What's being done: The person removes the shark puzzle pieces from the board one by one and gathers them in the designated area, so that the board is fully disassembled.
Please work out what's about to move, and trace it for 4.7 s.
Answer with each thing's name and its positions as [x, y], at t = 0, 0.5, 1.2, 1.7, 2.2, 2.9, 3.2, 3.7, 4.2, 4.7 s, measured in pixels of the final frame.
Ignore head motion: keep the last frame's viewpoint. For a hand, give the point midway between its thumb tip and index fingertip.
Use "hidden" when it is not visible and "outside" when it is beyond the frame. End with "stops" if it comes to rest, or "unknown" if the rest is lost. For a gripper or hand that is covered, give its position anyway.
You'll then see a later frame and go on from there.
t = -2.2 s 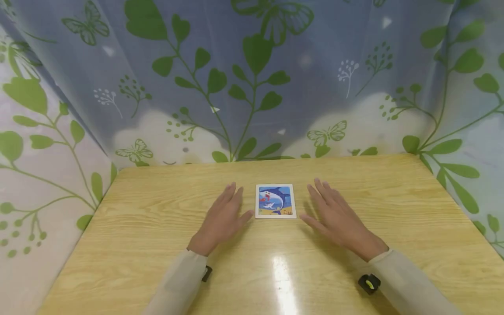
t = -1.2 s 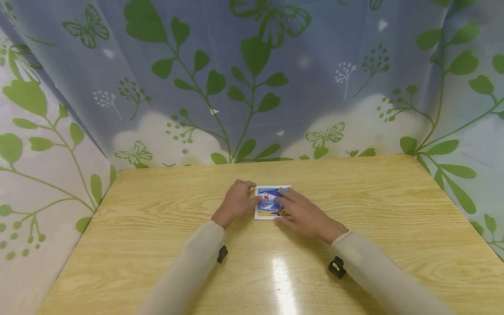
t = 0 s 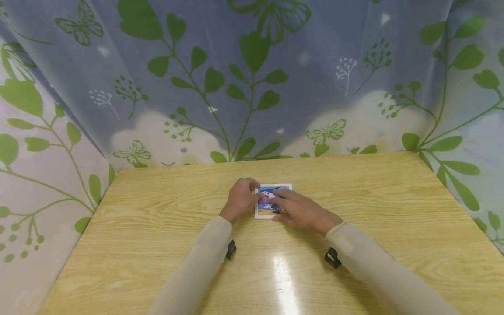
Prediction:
blue and white corner puzzle piece with shark snout: [262, 191] [262, 191] [262, 191] [262, 191] [262, 191] [262, 191] [262, 191] [263, 190] [262, 188] [240, 188]
left hand: [261, 190] [261, 190] [261, 190] [260, 190] [260, 190] [261, 189] [261, 190] [261, 187] [259, 183] [239, 184]

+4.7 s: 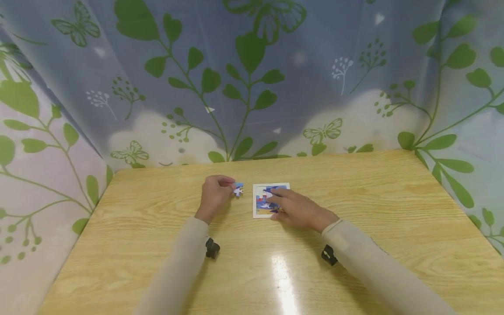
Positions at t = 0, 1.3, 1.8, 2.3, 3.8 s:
blue and white corner puzzle piece with shark snout: [238, 188] [219, 194] stops
left hand: [236, 183] [218, 189] [217, 190] [218, 189] [260, 199]

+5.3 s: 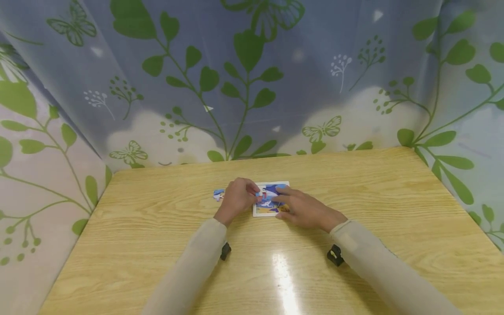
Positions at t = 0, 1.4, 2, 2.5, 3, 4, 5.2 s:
red and blue puzzle piece with shark mouth: [261, 199] [237, 198] [221, 202] [218, 204] [218, 206] hidden [217, 205]
left hand: [259, 195] [234, 193] [220, 195] [218, 198] [218, 199] [246, 199] [259, 205]

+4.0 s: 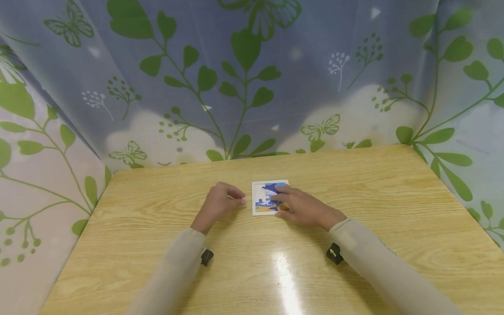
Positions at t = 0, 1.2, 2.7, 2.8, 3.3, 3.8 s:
left hand: [245, 198] [259, 204] [259, 204] [259, 204] [258, 203] [252, 199]

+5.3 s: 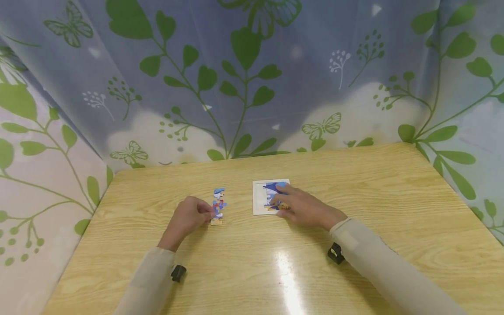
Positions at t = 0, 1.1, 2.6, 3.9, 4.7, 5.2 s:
dark blue puzzle piece with shark fin: [271, 186] [271, 186] [270, 186] [246, 182] [228, 188] [231, 191]
left hand: [216, 213] [254, 190] [265, 187] [240, 182] [222, 189] [227, 190]

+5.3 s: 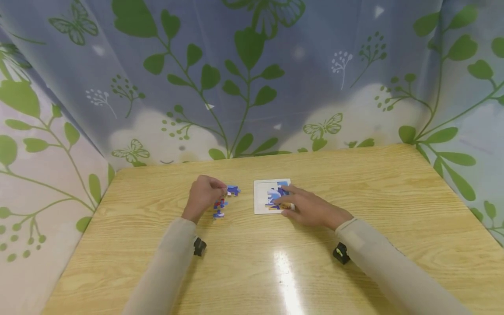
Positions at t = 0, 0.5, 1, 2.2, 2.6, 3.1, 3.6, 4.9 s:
light blue and white puzzle piece with shark belly: [273, 195] [273, 195] [273, 195] [273, 195] [274, 196] [274, 195] [274, 194] [240, 195]
left hand: [228, 189] [230, 189] [237, 188] [271, 192] [271, 193] [271, 191] [270, 189] [237, 188]

